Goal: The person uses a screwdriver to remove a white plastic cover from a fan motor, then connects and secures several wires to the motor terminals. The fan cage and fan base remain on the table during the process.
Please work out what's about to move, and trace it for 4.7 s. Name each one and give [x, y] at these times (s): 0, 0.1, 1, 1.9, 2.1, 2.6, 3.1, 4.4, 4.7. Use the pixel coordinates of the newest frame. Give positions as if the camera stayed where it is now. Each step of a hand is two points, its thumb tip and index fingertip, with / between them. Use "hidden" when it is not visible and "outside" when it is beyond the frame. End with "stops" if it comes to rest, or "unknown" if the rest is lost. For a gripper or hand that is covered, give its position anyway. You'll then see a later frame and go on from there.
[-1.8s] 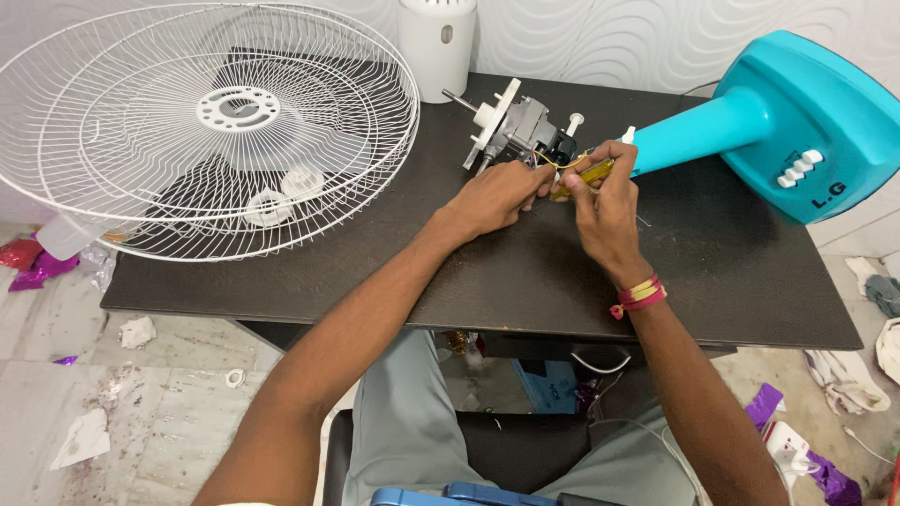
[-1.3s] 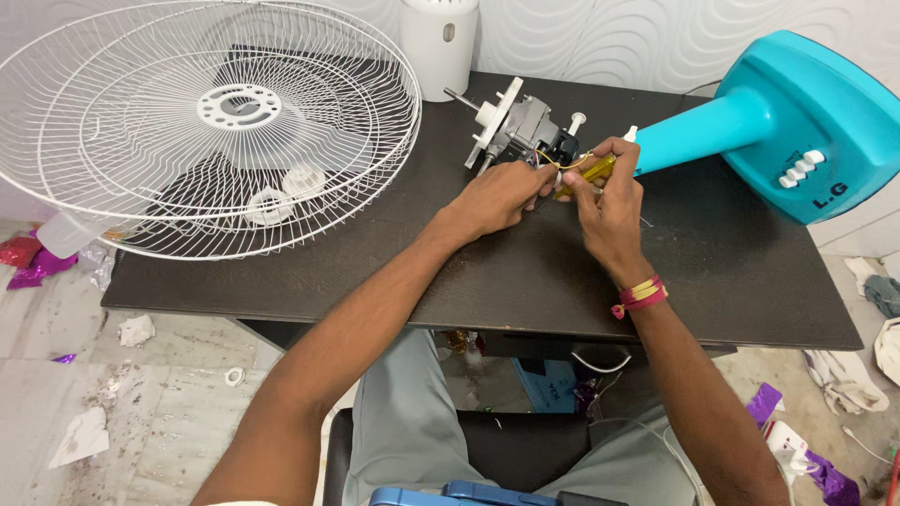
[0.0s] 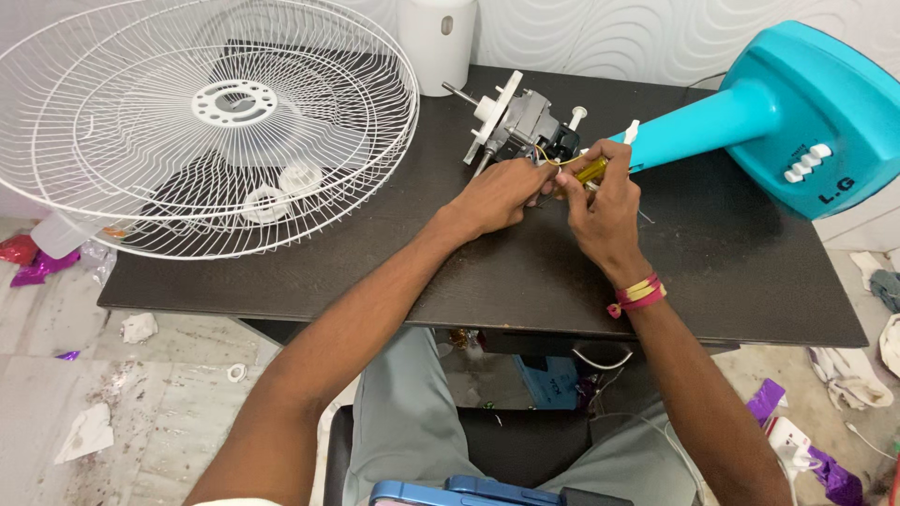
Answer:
yellow-handled screwdriver: [585, 174] [586, 175] [582, 175] [591, 172] [590, 172] [584, 175] [572, 180] [584, 192] [538, 213]
left hand: [522, 199]/[540, 183] [522, 201]/[542, 182] [524, 202]/[545, 179] [523, 204]/[549, 177] [520, 206]/[546, 179] [522, 206]/[547, 180] [520, 209]/[540, 186] [521, 199]/[529, 196] [552, 174]/[545, 180]
right hand: [563, 170]/[587, 156] [561, 170]/[586, 154] [556, 174]/[581, 154] [564, 170]/[590, 155] [562, 171]/[587, 156] [558, 176]/[584, 160] [548, 186]/[568, 167] [558, 184]/[578, 183] [564, 219]/[561, 195]

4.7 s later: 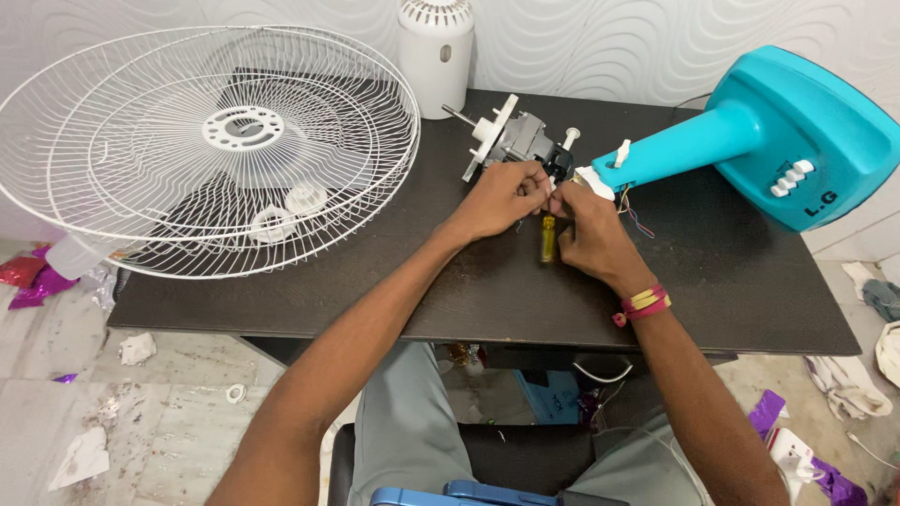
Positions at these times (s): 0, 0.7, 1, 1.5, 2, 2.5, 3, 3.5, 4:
left hand: [548, 188]/[542, 194] [554, 189]/[556, 179] [550, 192]/[554, 185] [551, 191]/[550, 188] [548, 191]/[545, 184] [545, 195]/[543, 191] [559, 195]/[557, 190] stops
right hand: [561, 231]/[557, 208] [565, 191]/[568, 182] [568, 190]/[569, 185] [562, 189]/[560, 186] [564, 192]/[567, 185] [551, 211]/[553, 203] [572, 188]/[561, 195] [568, 189]/[571, 181] [567, 192]/[575, 189]

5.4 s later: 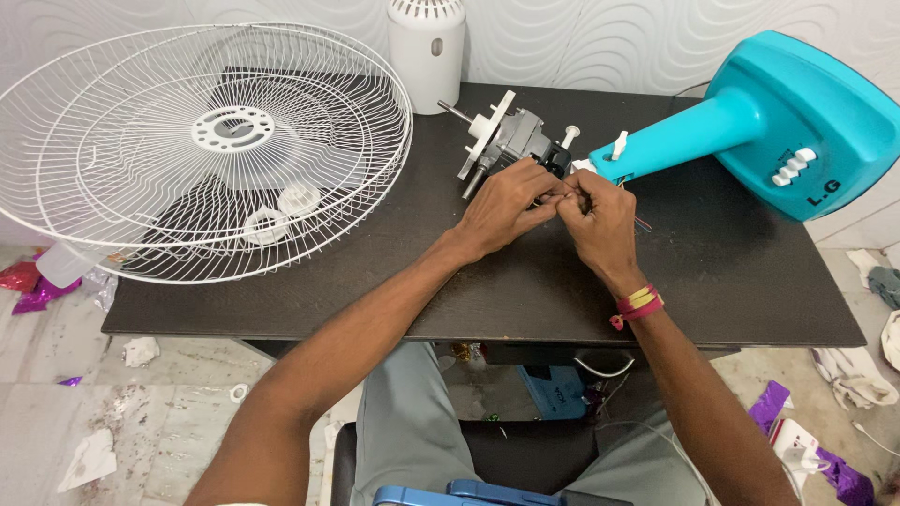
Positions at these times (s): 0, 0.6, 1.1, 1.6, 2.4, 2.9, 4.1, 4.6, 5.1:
left hand: [561, 207]/[560, 191] [559, 208]/[557, 193] [564, 197]/[559, 186] [559, 193]/[555, 184] [554, 189]/[553, 181] [554, 189]/[553, 185] [536, 194]/[545, 188] [545, 187]/[542, 183] [552, 187]/[552, 181]
right hand: [567, 193]/[564, 198] [571, 194]/[569, 198] [587, 185]/[575, 185] [573, 183]/[570, 180] [569, 180]/[558, 185] [565, 180]/[563, 169] [557, 189]/[559, 189] [560, 188]/[561, 179] [569, 183]/[570, 176]

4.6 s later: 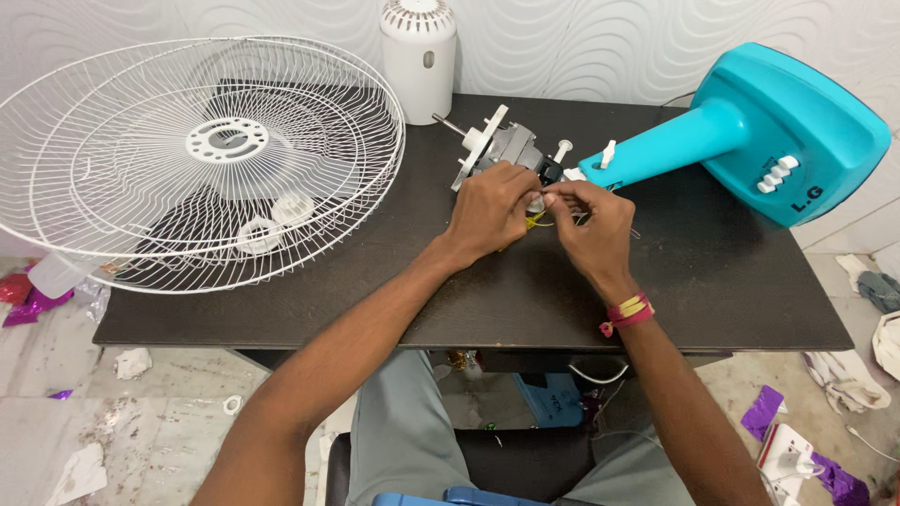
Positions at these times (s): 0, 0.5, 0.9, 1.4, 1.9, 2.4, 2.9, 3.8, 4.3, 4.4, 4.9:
yellow-handled screwdriver: [529, 224] [529, 224] [529, 224] [529, 224] [529, 224] [529, 224] [529, 224] [520, 241] [553, 208] [560, 194] [579, 191]
thin motor wires: [541, 209] [547, 210] [547, 211] [543, 208] [544, 209] [551, 210] [553, 219] [536, 224] [546, 230] stops
left hand: [533, 195]/[531, 191] [540, 195]/[540, 189] [543, 193]/[538, 191] [541, 190]/[538, 189] [543, 192]/[541, 190] [552, 194]/[547, 191] [547, 212]/[545, 213] [546, 217]/[540, 214] [533, 239]/[533, 235] [527, 243]/[531, 236] [524, 239]/[526, 233]
right hand: [548, 196]/[549, 186] [557, 191]/[557, 184] [558, 190]/[558, 182] [550, 197]/[552, 188] [549, 196]/[553, 195] [562, 189]/[560, 187] [574, 187]/[564, 196] [528, 249]/[531, 219] [558, 218]/[550, 202] [573, 201]/[568, 184] [568, 191]/[599, 142]

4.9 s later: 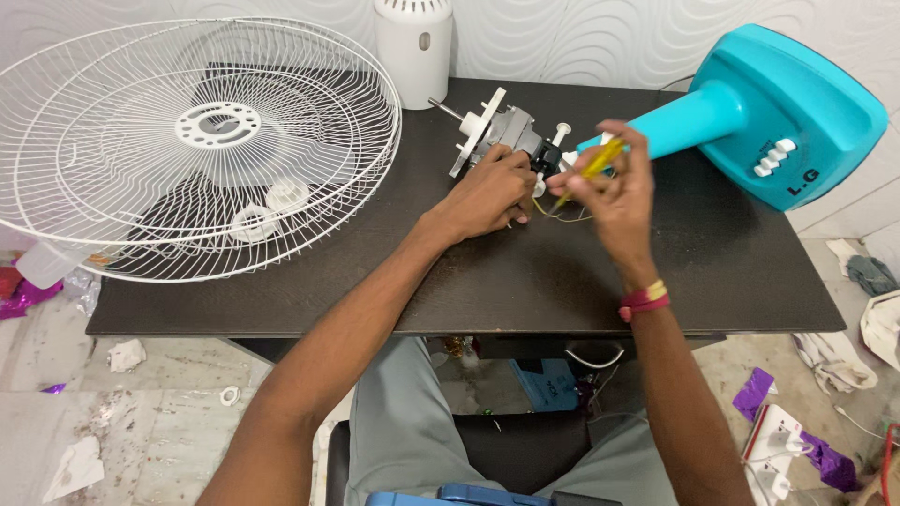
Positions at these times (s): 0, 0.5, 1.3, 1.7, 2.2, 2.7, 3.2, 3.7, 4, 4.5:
yellow-handled screwdriver: [591, 170] [578, 172] [568, 180] [569, 182] [563, 185] stops
thin motor wires: [551, 214] [542, 215] [538, 215] [534, 214] stops
left hand: [523, 225]/[525, 219] [520, 205]/[528, 205] [511, 216]/[517, 212] [512, 213]/[537, 186] [514, 214]/[533, 193] [517, 214]/[541, 179] stops
right hand: [570, 176]/[602, 125] [555, 179]/[583, 142] [538, 184]/[574, 154] [538, 185]/[574, 158] [533, 189]/[567, 163] [533, 191]/[565, 163] [531, 190]/[562, 157] stops

